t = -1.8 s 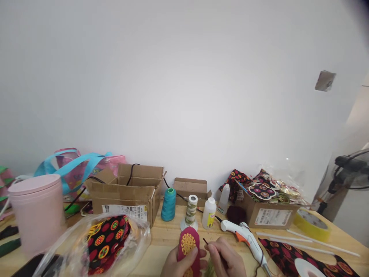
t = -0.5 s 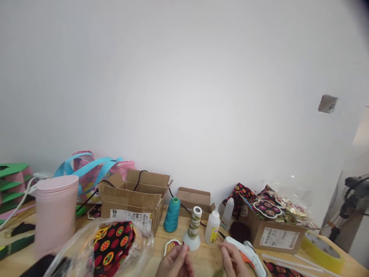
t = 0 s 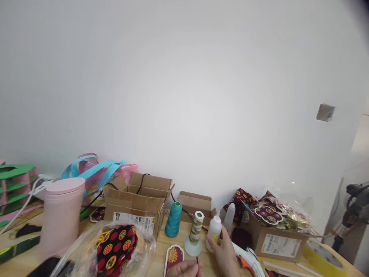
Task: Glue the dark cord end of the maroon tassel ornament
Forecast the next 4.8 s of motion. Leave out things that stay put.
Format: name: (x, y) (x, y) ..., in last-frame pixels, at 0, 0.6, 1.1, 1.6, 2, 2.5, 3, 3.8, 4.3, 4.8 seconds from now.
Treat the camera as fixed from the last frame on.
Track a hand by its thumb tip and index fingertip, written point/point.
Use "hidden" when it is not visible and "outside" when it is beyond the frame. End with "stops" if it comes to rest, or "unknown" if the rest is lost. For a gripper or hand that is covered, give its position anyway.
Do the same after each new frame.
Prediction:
dark maroon cord: (190, 252) (195, 255) outside outside outside outside outside outside outside outside
glue bottle with yellow label: (214, 233) (229, 249) (238, 243) (238, 251) (234, 238) (232, 247) (230, 251) (230, 253) (230, 258) (229, 258)
right hand: (210, 234)/(214, 221) (230, 242)/(225, 232) (247, 239)/(243, 227) (239, 242)/(242, 237) (237, 238)/(238, 240) (229, 249)/(232, 229) (224, 256)/(229, 238) (224, 263)/(228, 242) (220, 268)/(224, 247) (220, 269)/(224, 246)

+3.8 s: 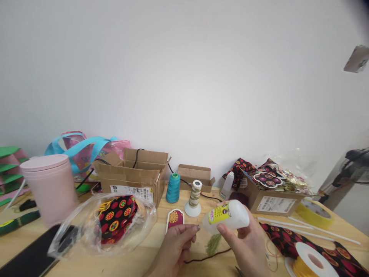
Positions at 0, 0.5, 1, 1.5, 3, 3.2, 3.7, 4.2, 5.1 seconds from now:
glue bottle with yellow label: (225, 217) (224, 221) (224, 221) (227, 218) (226, 220) (229, 217) (229, 217) (228, 217) (233, 218)

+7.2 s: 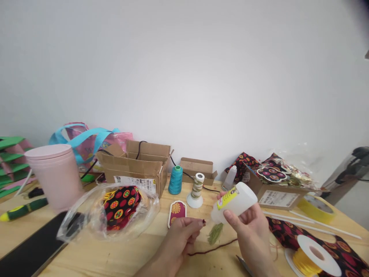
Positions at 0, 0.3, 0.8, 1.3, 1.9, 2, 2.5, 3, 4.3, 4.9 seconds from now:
glue bottle with yellow label: (234, 203) (235, 204) (236, 204) (237, 205) (231, 209) (230, 210) (245, 202) (238, 200) (235, 202) (235, 204)
left hand: (206, 221)/(198, 230) (209, 223)/(203, 231) (209, 224)/(207, 231) (208, 225)/(205, 231) (210, 224)/(203, 234) (211, 224)/(207, 234) (210, 222)/(207, 230) (207, 221)/(206, 228) (211, 228)/(208, 235) (212, 229)/(206, 237)
right hand: (226, 208)/(236, 186) (226, 209)/(238, 186) (227, 209)/(239, 188) (227, 208)/(240, 188) (219, 217)/(231, 193) (218, 219)/(229, 195) (233, 206)/(246, 187) (235, 198)/(236, 187) (230, 205)/(235, 189) (228, 208)/(235, 190)

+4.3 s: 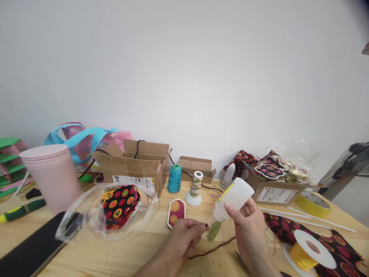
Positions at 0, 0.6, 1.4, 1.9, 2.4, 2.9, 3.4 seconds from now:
dark maroon cord: (214, 250) (214, 249) (214, 251) (213, 250) (216, 245) (219, 241) (220, 240)
glue bottle with yellow label: (233, 199) (232, 201) (232, 200) (233, 199) (237, 193) (223, 196) (218, 190)
left hand: (209, 225)/(206, 232) (210, 226)/(205, 234) (210, 226)/(208, 233) (210, 226)/(208, 232) (206, 220)/(206, 225) (204, 217)/(205, 224) (203, 217)/(205, 224)
right hand: (227, 202)/(232, 186) (226, 205)/(233, 187) (225, 203)/(232, 186) (226, 202)/(233, 185) (242, 187)/(239, 183) (226, 186)/(225, 187) (225, 192)/(221, 196)

